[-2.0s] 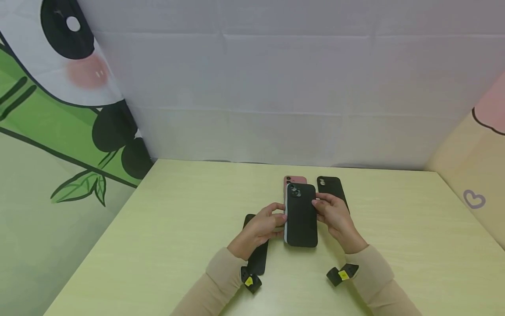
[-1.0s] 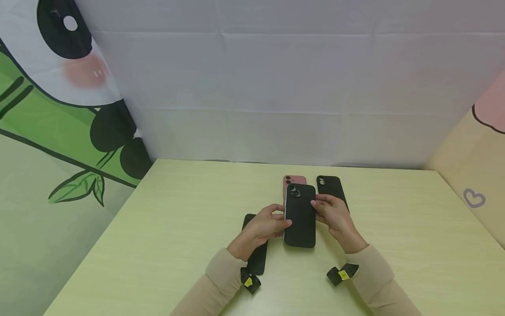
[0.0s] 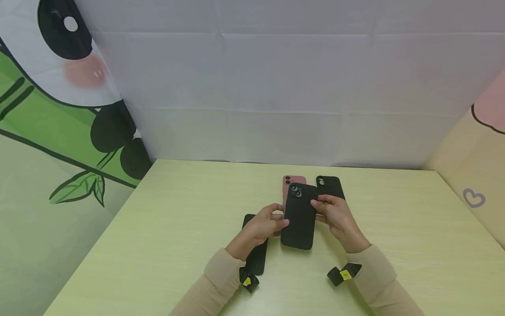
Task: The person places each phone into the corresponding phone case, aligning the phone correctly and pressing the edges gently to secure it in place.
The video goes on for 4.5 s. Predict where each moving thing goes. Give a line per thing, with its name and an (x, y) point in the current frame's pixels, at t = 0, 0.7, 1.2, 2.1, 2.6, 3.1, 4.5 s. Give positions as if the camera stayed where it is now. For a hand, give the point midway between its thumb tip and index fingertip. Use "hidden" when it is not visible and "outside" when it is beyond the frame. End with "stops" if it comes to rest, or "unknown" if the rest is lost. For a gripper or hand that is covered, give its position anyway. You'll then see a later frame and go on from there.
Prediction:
left hand: (282, 215) (284, 225) (284, 225) (281, 222) (281, 220) (280, 224) (275, 213)
right hand: (306, 199) (310, 198) (310, 197) (311, 191) (314, 191) stops

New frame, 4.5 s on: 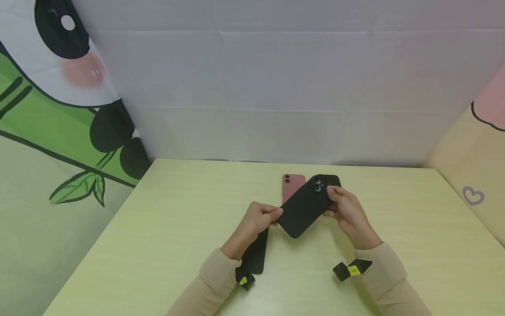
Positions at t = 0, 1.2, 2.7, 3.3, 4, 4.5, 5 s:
phone in black case: (305, 206) (302, 209) (304, 212) (303, 211) (303, 204) (302, 201) (294, 192)
left hand: (276, 212) (270, 202) (273, 204) (271, 202) (274, 213) (272, 209) (266, 202)
right hand: (317, 188) (312, 187) (314, 188) (314, 190) (320, 186) (317, 182) (307, 189)

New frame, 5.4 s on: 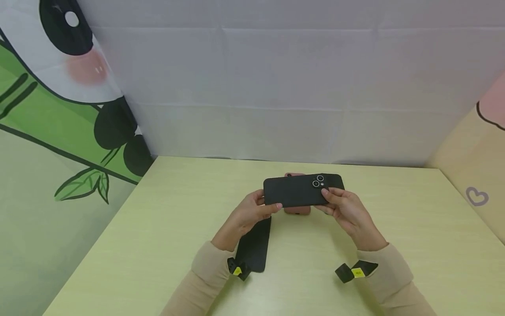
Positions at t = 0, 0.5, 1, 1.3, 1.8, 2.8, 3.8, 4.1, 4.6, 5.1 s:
phone in black case: (297, 190) (295, 190) (300, 200) (301, 207) (303, 208) (282, 192) (269, 189) (268, 189) (265, 191) (264, 192)
left hand: (271, 199) (276, 200) (274, 199) (276, 206) (279, 211) (265, 198) (253, 193) (250, 195) (246, 199) (243, 198)
right hand: (310, 189) (310, 188) (317, 188) (317, 189) (315, 188) (287, 195) (273, 194) (271, 196) (269, 198) (267, 199)

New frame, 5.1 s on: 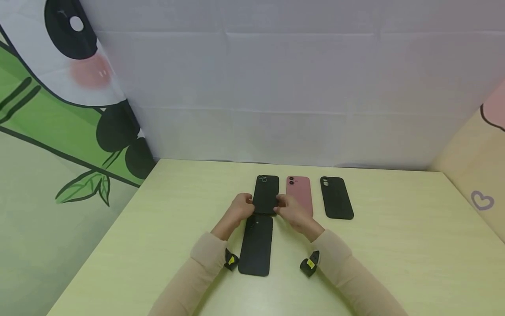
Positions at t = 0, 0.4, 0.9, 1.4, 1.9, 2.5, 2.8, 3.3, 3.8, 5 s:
left hand: (244, 201) (245, 199) (246, 201) (247, 217) (253, 228) (254, 232) (254, 231) (255, 230) (255, 229) (250, 222)
right hand: (268, 202) (268, 201) (278, 194) (309, 186) (328, 188) (326, 196) (325, 197) (326, 196) (327, 196) (337, 192)

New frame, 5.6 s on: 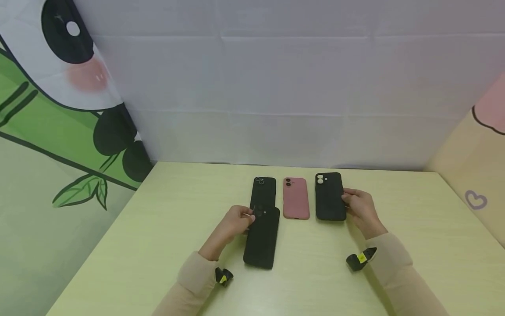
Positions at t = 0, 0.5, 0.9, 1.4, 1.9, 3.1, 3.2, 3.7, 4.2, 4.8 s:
black phone: (262, 237) (270, 223) (279, 211) (284, 205) (285, 207) (293, 211) stops
black phone case: (331, 197) (322, 195) (314, 196) (308, 201) (303, 205) (295, 211) stops
left hand: (248, 215) (252, 204) (259, 194) (262, 190) (265, 191) (270, 195) stops
right hand: (334, 191) (329, 191) (319, 191) (312, 195) (307, 199) (299, 206) stops

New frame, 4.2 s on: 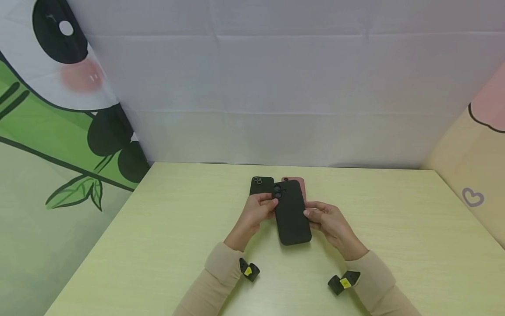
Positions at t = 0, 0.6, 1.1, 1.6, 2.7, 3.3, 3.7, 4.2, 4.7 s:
black phone: (292, 212) (292, 214) (293, 223) (296, 223) (312, 198) (312, 200) (309, 201) (301, 215) (297, 215)
black phone case: (292, 212) (292, 214) (293, 223) (296, 223) (312, 198) (312, 200) (309, 201) (301, 215) (297, 215)
left hand: (270, 199) (270, 197) (277, 203) (280, 203) (290, 211) (291, 213) (287, 214) (283, 210) (280, 204)
right hand: (297, 208) (296, 207) (299, 201) (303, 202) (322, 182) (325, 180) (321, 180) (312, 191) (305, 190)

